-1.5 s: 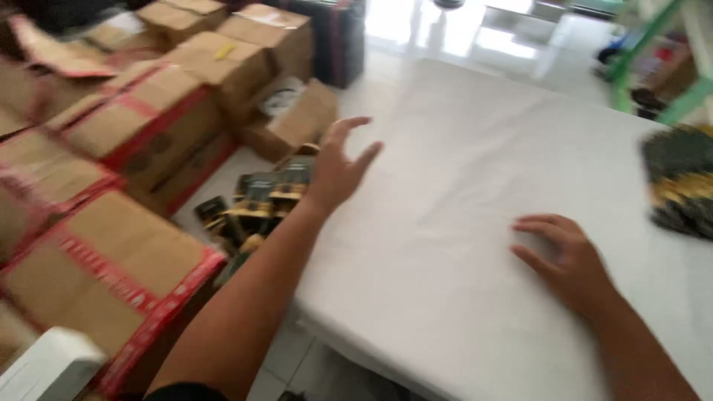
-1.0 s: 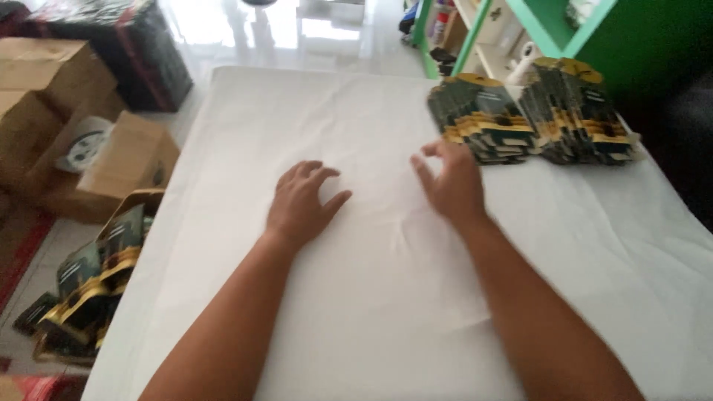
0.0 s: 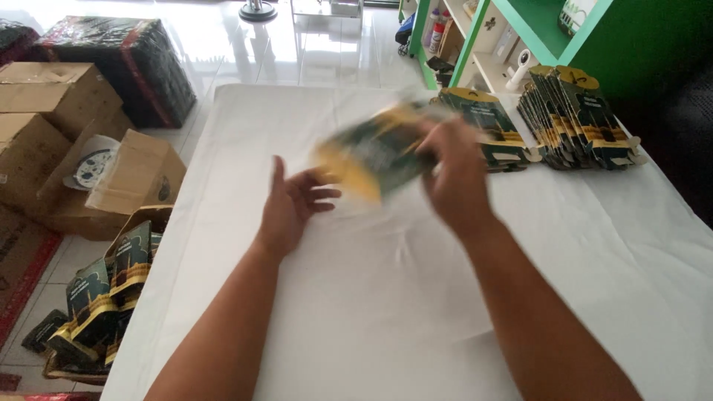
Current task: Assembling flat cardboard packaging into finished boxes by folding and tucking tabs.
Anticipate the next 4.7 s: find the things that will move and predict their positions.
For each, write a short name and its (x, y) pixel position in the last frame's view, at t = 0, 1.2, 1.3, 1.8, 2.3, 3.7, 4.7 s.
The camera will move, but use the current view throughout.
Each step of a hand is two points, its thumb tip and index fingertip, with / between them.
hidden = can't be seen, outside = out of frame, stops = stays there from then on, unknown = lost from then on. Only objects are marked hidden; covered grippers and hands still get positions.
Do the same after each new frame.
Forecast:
green and gold cardboard gift box: (384, 150) (359, 196) (359, 196) (369, 198) (379, 210) (381, 203) (370, 189)
left hand: (276, 160)/(329, 171) (379, 237)/(320, 135) (380, 234)/(319, 136) (390, 237)/(322, 143) (360, 219)/(363, 207) (379, 239)/(368, 206) (334, 197)/(315, 140)
right hand: (424, 154)/(425, 151) (393, 218)/(378, 168) (397, 205)/(377, 164) (401, 205)/(394, 180) (398, 214)/(390, 205) (377, 227)/(387, 209) (389, 214)/(411, 196)

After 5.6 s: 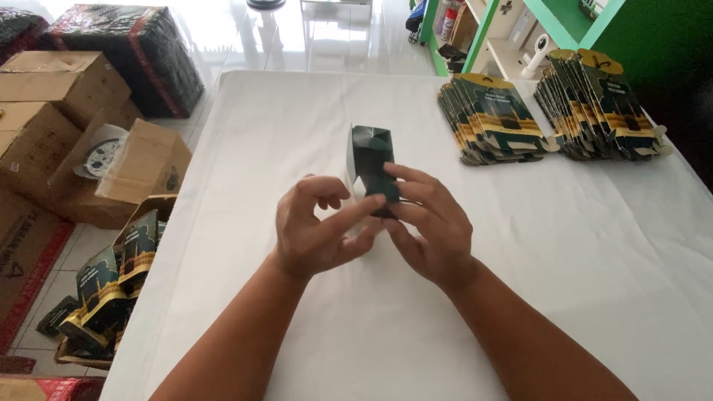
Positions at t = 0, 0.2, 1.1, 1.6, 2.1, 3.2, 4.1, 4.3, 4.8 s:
green and gold cardboard gift box: (371, 178) (373, 178) (383, 169) (392, 190) (391, 188) (376, 182) (373, 180) (370, 176) (369, 174)
left hand: (373, 221)/(382, 201) (372, 209)/(369, 198) (366, 190)/(352, 175) (377, 208)/(366, 193) (375, 213)/(351, 207) (378, 201)/(388, 183) (383, 203)/(378, 193) (379, 198)/(374, 192) (382, 203)/(364, 168)
right hand: (381, 220)/(382, 209) (379, 217)/(402, 195) (422, 209)/(442, 171) (386, 195)/(396, 199) (384, 199)/(398, 208) (393, 196)/(393, 179) (387, 196)/(382, 177) (387, 197)/(383, 176) (387, 194)/(392, 170)

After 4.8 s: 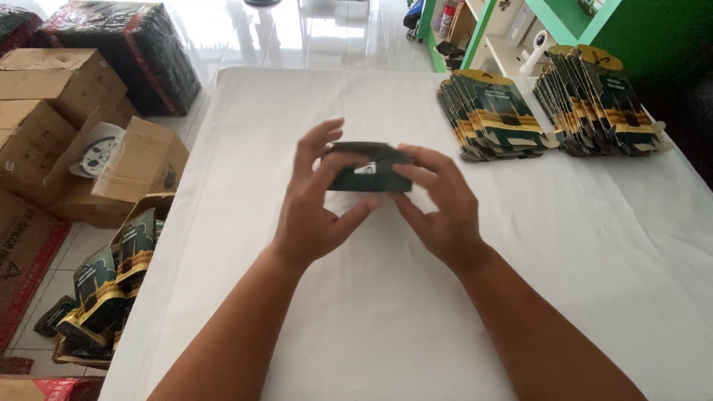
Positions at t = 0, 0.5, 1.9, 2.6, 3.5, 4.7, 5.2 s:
green and gold cardboard gift box: (369, 170) (373, 166) (394, 191) (389, 183) (378, 171) (381, 189) (377, 140)
left hand: (383, 200)/(364, 165) (359, 180)/(342, 150) (399, 235)/(385, 200) (398, 221)/(373, 188) (392, 220)/(374, 162) (396, 224)/(367, 173) (357, 173)/(307, 141)
right hand: (386, 191)/(392, 167) (392, 189)/(408, 164) (415, 188)/(422, 167) (390, 205)/(410, 155) (385, 203)/(414, 146) (387, 215)/(405, 175) (411, 167)/(486, 117)

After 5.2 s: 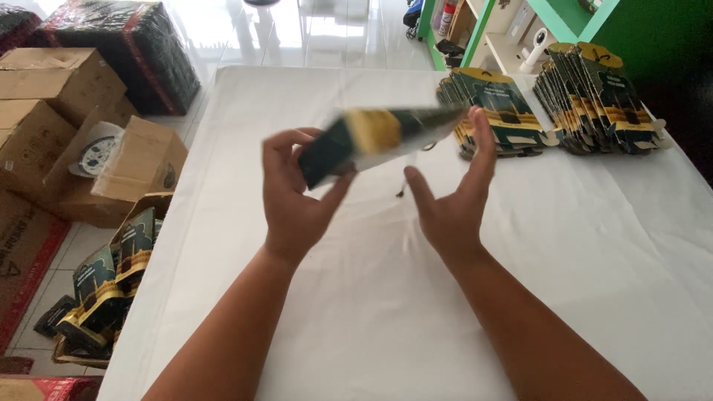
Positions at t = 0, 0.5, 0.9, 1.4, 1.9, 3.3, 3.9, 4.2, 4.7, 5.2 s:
green and gold cardboard gift box: (377, 139) (390, 157) (363, 174) (374, 196) (372, 188) (376, 185) (376, 190) (376, 190) (382, 178) (239, 132)
left hand: (356, 172)/(306, 140) (369, 179)/(306, 111) (384, 206)/(334, 126) (382, 227)/(366, 155) (395, 228)/(354, 142) (358, 188)/(324, 126) (366, 187)/(365, 177) (366, 191)/(365, 183) (361, 217)/(324, 133) (204, 191)/(222, 182)
right hand: (410, 166)/(486, 116) (438, 154)/(453, 136) (421, 163)/(415, 151) (392, 208)/(384, 199) (406, 201)/(410, 184) (396, 191)/(432, 137) (385, 191)/(390, 163) (382, 197)/(373, 171) (389, 200)/(431, 136) (380, 211)/(377, 197)

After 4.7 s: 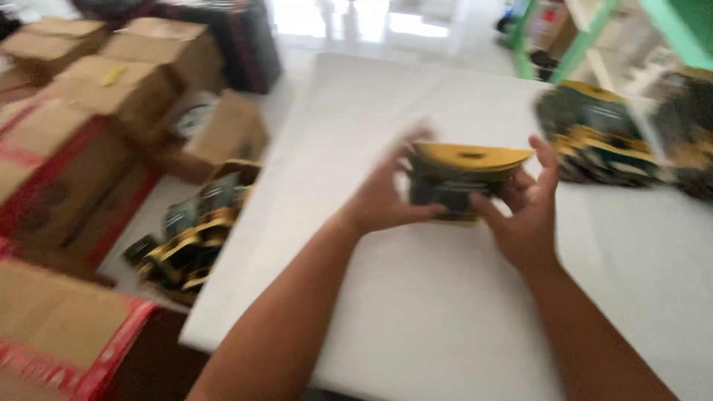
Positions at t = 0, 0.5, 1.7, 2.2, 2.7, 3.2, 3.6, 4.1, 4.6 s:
green and gold cardboard gift box: (462, 180) (336, 114) (194, 271) stops
green and gold cardboard gift box: (602, 127) (602, 127) (602, 127) (608, 126) (625, 100) (425, 179) (459, 154) (481, 176) (491, 180)
left hand: (442, 213)/(423, 126) (296, 163)/(311, 158) (435, 189)/(430, 161) (431, 192)/(425, 175) (431, 190)/(424, 173) (367, 136)/(409, 159) (417, 156)/(422, 152) (459, 199)/(456, 157) (474, 220)/(446, 144)
right hand: (469, 202)/(529, 146) (455, 212)/(453, 198) (442, 210)/(444, 196) (572, 125)/(614, 106) (652, 104)/(663, 89) (474, 179)/(473, 168) (520, 170)/(521, 147) (514, 187)/(493, 152) (511, 186)/(575, 136)

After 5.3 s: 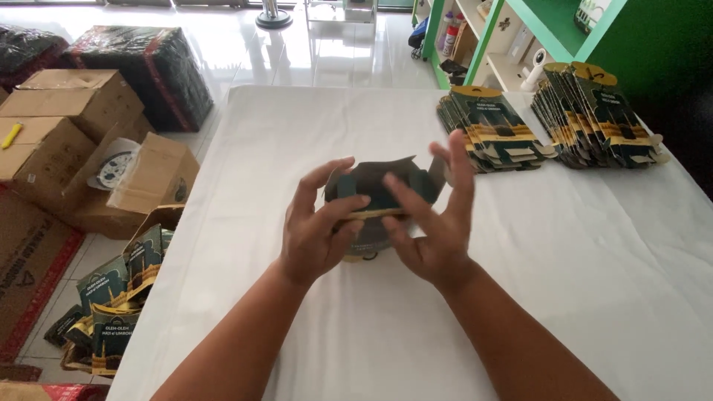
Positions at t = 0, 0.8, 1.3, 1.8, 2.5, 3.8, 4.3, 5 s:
green and gold cardboard gift box: (379, 208) (374, 191) (377, 195) (372, 194) (367, 181) (366, 193) (369, 178) (382, 189)
left hand: (361, 224)/(368, 203) (350, 198)/(364, 177) (379, 225)/(366, 183) (377, 223)/(373, 204) (335, 196)/(319, 151) (374, 223)/(357, 210) (366, 206)/(349, 185) (366, 214)/(355, 209)
right hand: (386, 217)/(381, 186) (370, 230)/(377, 209) (387, 219)/(390, 196) (381, 215)/(379, 209) (407, 196)/(409, 179) (385, 217)/(385, 215) (378, 276)/(357, 205) (378, 201)/(388, 202)

